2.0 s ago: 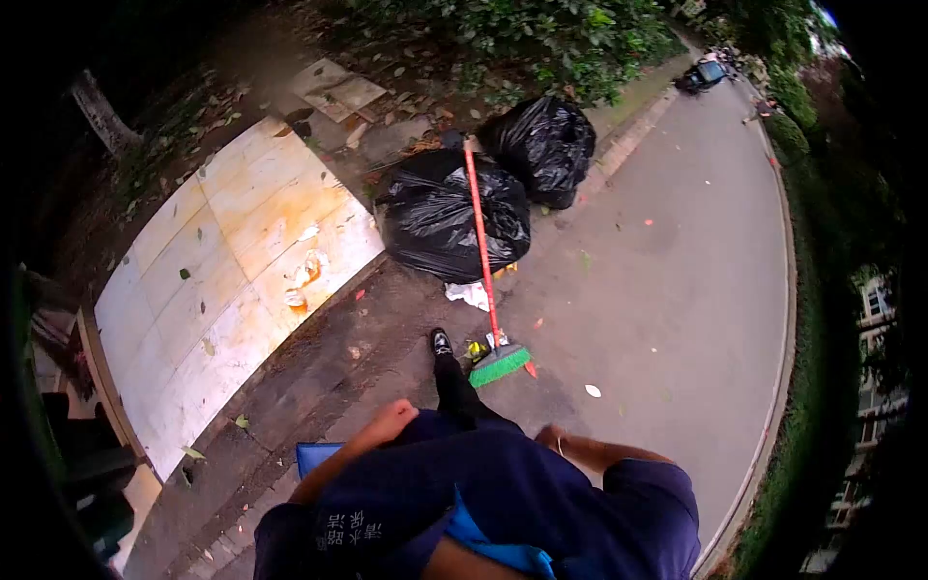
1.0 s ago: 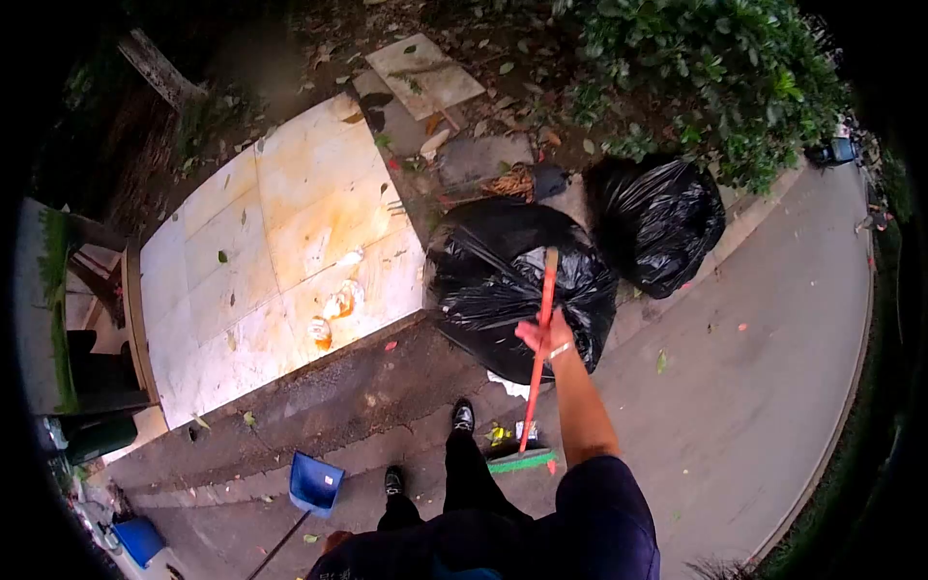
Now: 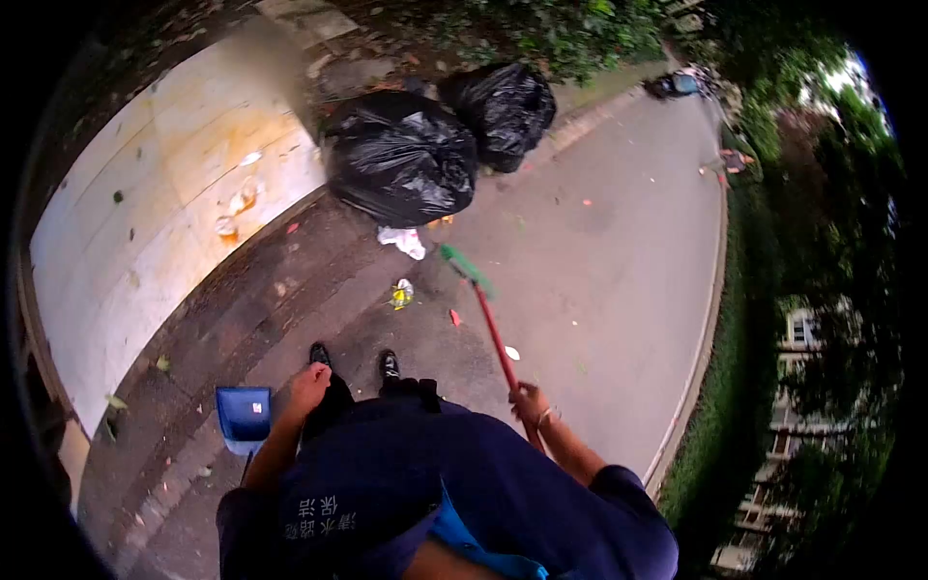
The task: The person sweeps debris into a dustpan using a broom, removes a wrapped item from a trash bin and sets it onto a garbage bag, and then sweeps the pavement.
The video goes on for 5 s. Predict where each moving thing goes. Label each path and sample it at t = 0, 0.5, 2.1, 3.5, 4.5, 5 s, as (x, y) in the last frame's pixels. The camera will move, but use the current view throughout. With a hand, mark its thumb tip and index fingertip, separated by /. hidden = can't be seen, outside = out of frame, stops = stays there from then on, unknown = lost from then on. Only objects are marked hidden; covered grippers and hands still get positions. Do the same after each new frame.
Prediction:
green broom with red handle: (496, 336) (508, 265) (313, 494) (217, 177) (194, 68) (213, 85)
blue long-handled dustpan: (244, 420) (244, 420) (245, 429) (140, 291) (187, 221) (187, 246)
left hand: (326, 372)/(324, 373) (346, 482)/(349, 483) (246, 547)/(242, 548) (100, 394)/(106, 395) (113, 243)/(121, 235) (114, 257)/(122, 247)
right hand: (514, 392)/(510, 391) (493, 282)/(494, 290) (409, 468)/(408, 452) (302, 252)/(303, 261) (267, 161)/(268, 174) (282, 167)/(286, 168)

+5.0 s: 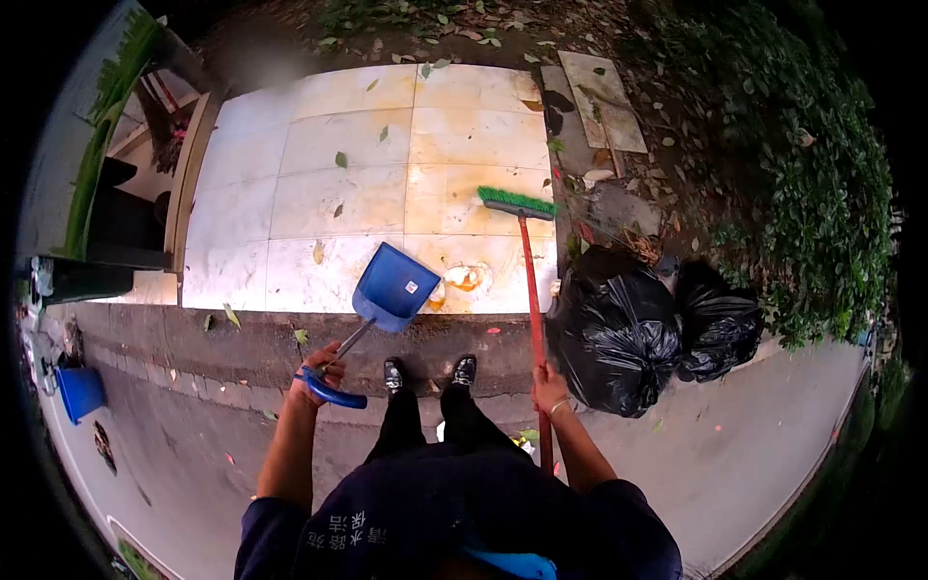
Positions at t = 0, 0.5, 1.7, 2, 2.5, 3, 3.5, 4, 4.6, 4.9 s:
green broom with red handle: (535, 316) (522, 302) (474, 231) (447, 253) (444, 238) (440, 212) (443, 206) (447, 202) (481, 144) (445, 164)
blue long-handled dustpan: (393, 291) (380, 305) (339, 310) (331, 307) (330, 300) (318, 300) (333, 296) (319, 278) (315, 221) (309, 213)
left hand: (328, 355)/(341, 344) (322, 360)/(331, 352) (287, 389)/(297, 376) (280, 387)/(289, 375) (281, 390)/(289, 375) (279, 389)/(288, 374) (283, 395)/(291, 379) (279, 383)/(286, 363) (248, 308)/(260, 295) (243, 290)/(254, 279)
right hand: (536, 368)/(537, 363) (527, 335)/(534, 331) (472, 253)/(478, 258) (471, 289)/(477, 290) (453, 258)/(461, 256) (446, 244)/(451, 244) (449, 227)/(455, 229) (457, 224)/(463, 225) (472, 179)/(477, 171) (449, 189)/(457, 192)

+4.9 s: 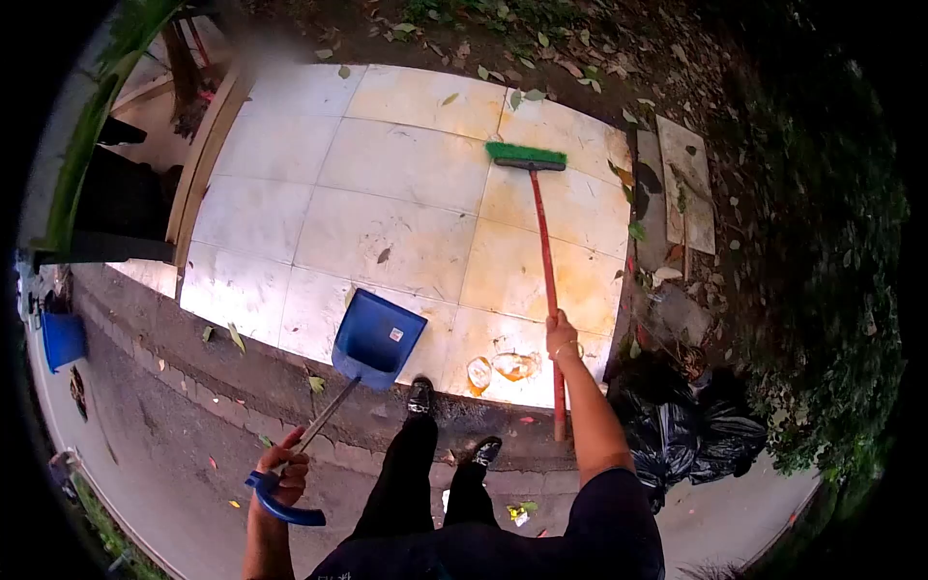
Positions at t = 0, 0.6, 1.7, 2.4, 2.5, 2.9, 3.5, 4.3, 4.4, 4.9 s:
green broom with red handle: (550, 275) (523, 228) (617, 316) (579, 292) (561, 256) (521, 306) (517, 198) (555, 459) (558, 457) (519, 454)
blue long-handled dustpan: (377, 342) (354, 327) (385, 383) (384, 372) (381, 366) (369, 367) (347, 351) (361, 474) (368, 496) (368, 546)
left hand: (286, 453)/(298, 433) (274, 446)/(286, 422) (296, 481)/(312, 463) (306, 474)/(315, 450) (300, 470)/(310, 446) (290, 464)/(299, 442) (274, 461)/(287, 438) (316, 539)/(319, 524) (324, 559)/(328, 545) outside
right hand: (549, 314)/(554, 314) (525, 255)/(530, 257) (605, 350)/(611, 350) (575, 322)/(580, 322) (554, 284)/(558, 288) (533, 357)/(542, 348) (509, 253)/(514, 239) (577, 521)/(585, 506) (574, 505)/(581, 492) (549, 492)/(553, 482)

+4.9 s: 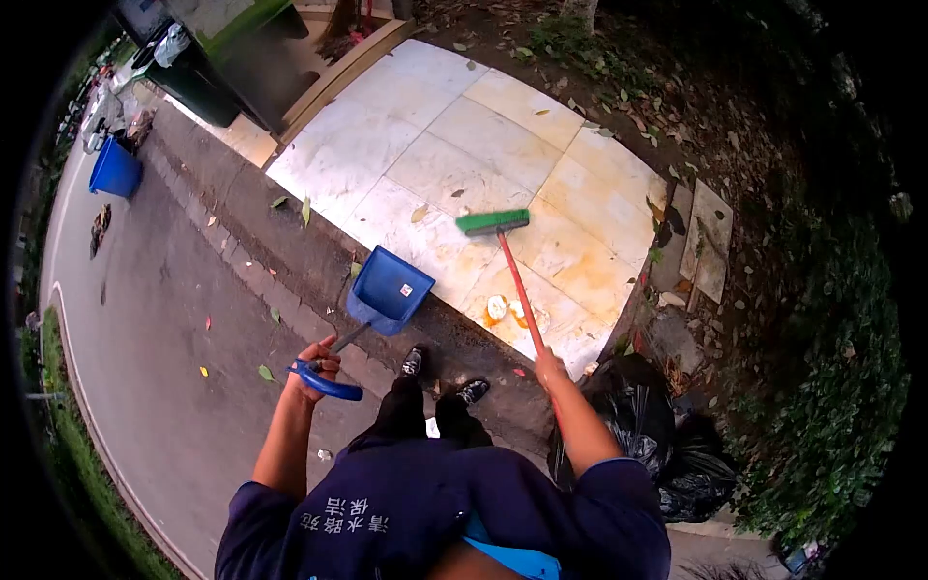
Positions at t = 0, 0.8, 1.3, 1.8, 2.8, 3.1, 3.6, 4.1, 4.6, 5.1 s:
green broom with red handle: (526, 307) (475, 337) (570, 375) (561, 426) (583, 379) (584, 383) (613, 335) (604, 385) (555, 370) (592, 375)
blue long-handled dustpan: (389, 293) (379, 312) (404, 305) (454, 321) (475, 322) (480, 317) (484, 315) (462, 319) (461, 323) (482, 332)
orange-stained crumpled tissue: (525, 313) (525, 313) (525, 313) (525, 313) (584, 265) (573, 267) (617, 242) (578, 281) (585, 292) hidden
left hand: (324, 348)/(335, 336) (303, 336)/(317, 330) (332, 330)/(341, 324) (371, 332)/(379, 327) (385, 330)/(396, 329) (387, 326)/(398, 325) (387, 329)/(401, 325) (377, 327)/(384, 326) (372, 337)/(384, 333) (381, 337)/(393, 338)
right hand: (539, 355)/(544, 353) (483, 400)/(493, 393) (552, 426)/(559, 429) (544, 476)/(547, 476) (565, 409)/(572, 411) (569, 416)/(576, 418) (602, 351)/(603, 356) (587, 429)/(594, 430) (540, 405)/(538, 411) (581, 392)/(573, 398)

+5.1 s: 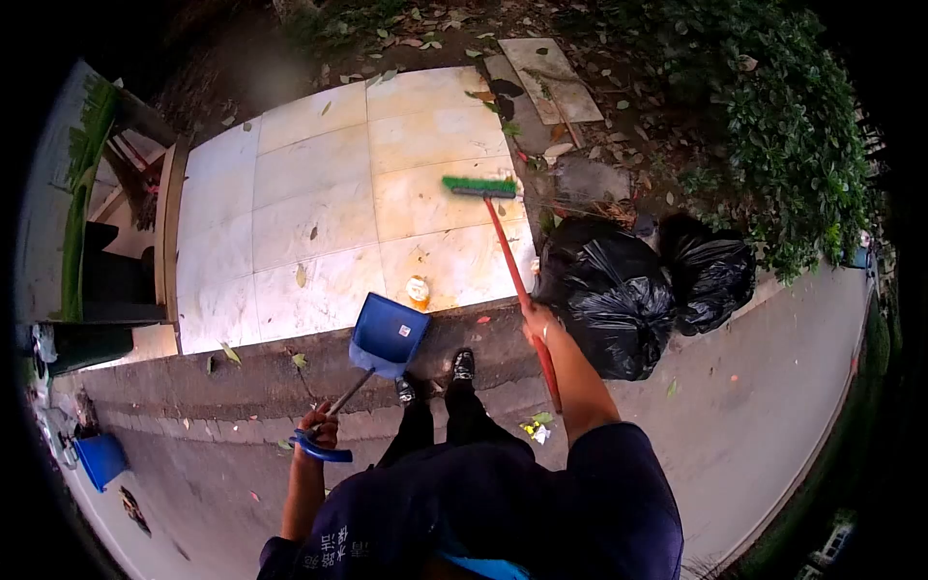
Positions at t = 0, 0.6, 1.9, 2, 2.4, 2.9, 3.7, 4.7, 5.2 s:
green broom with red handle: (519, 283) (523, 299) (494, 372) (483, 390) (494, 328) (491, 333) (469, 401) (442, 378) (480, 331)
blue long-handled dustpan: (387, 338) (387, 340) (369, 356) (367, 358) (368, 357) (362, 357) (337, 371) (312, 377) (306, 397)
orange-stained crumpled tissue: hidden hidden (476, 290) (434, 311) (438, 320) (438, 320) (438, 320) (368, 313) (340, 273)
orange-stained crumpled tissue: (418, 290) (418, 290) (418, 290) (418, 290) (418, 290) (418, 290) (418, 290) (371, 320) (380, 277)
left hand: (319, 413)/(327, 406) (321, 415)/(329, 404) (313, 418)/(320, 411) (313, 418)/(319, 410) (312, 419)/(320, 409) (313, 421)/(317, 414) (305, 428)/(310, 412) (283, 440)/(286, 430) (276, 454)/(281, 448)
right hand: (522, 305)/(522, 315) (529, 319)/(524, 343) (512, 425)/(510, 432) (507, 448)/(509, 446) (503, 367)/(503, 375) (503, 366)/(504, 375) (517, 476)/(512, 476) (490, 458)/(493, 444) (493, 367)/(503, 362)

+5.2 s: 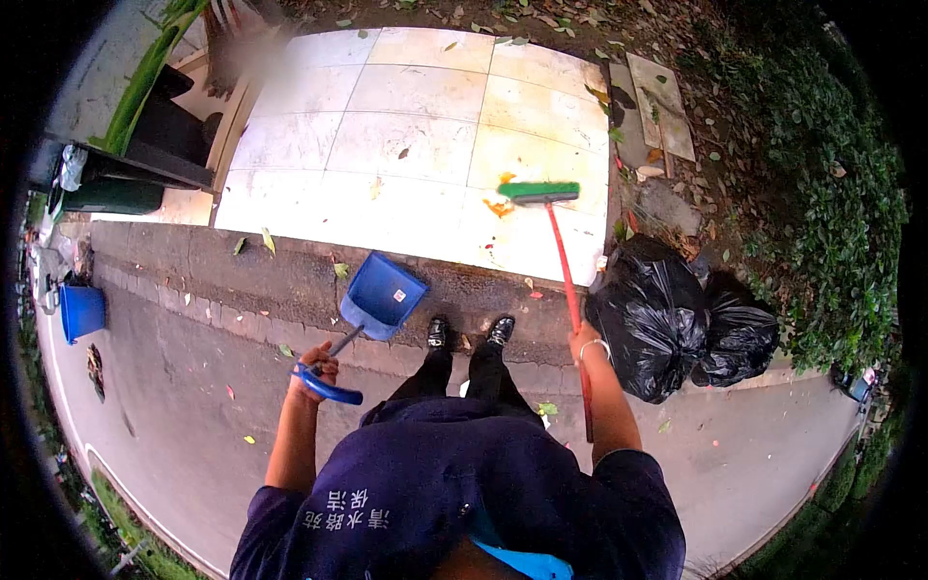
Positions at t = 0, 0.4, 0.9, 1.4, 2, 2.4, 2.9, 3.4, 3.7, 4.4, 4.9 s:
green broom with red handle: (571, 294) (573, 276) (597, 245) (544, 294) (473, 401) (503, 436) (415, 410) (384, 424) (347, 395) (392, 401) (384, 401)
blue long-handled dustpan: (381, 297) (402, 279) (445, 257) (414, 279) (326, 354) (317, 373) (282, 344) (253, 323) (262, 326) stops
orange-stained crumpled tissue: (510, 181) (612, 161) (612, 161) (612, 161) (432, 362) (471, 338) (377, 324) (332, 328) (311, 314) (319, 310) (319, 310)
orange-stained crumpled tissue: (499, 207) (499, 207) (499, 207) (499, 207) (413, 336) (416, 352) (363, 319) (335, 314) (335, 314) (335, 314) hidden
left hand: (321, 349)/(328, 344) (334, 344)/(345, 334) (365, 324)/(377, 312) (356, 347)/(363, 336) (275, 398)/(281, 386) (264, 411)/(273, 401) (229, 375)/(238, 365) (209, 354)/(219, 341) stops
right hand: (572, 331)/(580, 330) (566, 315)/(576, 309) (592, 282)/(595, 283) (553, 351)/(559, 347) (470, 472)/(480, 466) (478, 477)/(483, 478) (398, 463)/(407, 463) (355, 456)/(359, 459) (325, 441)/(331, 442) (371, 431)/(378, 435) (365, 451)/(372, 450)

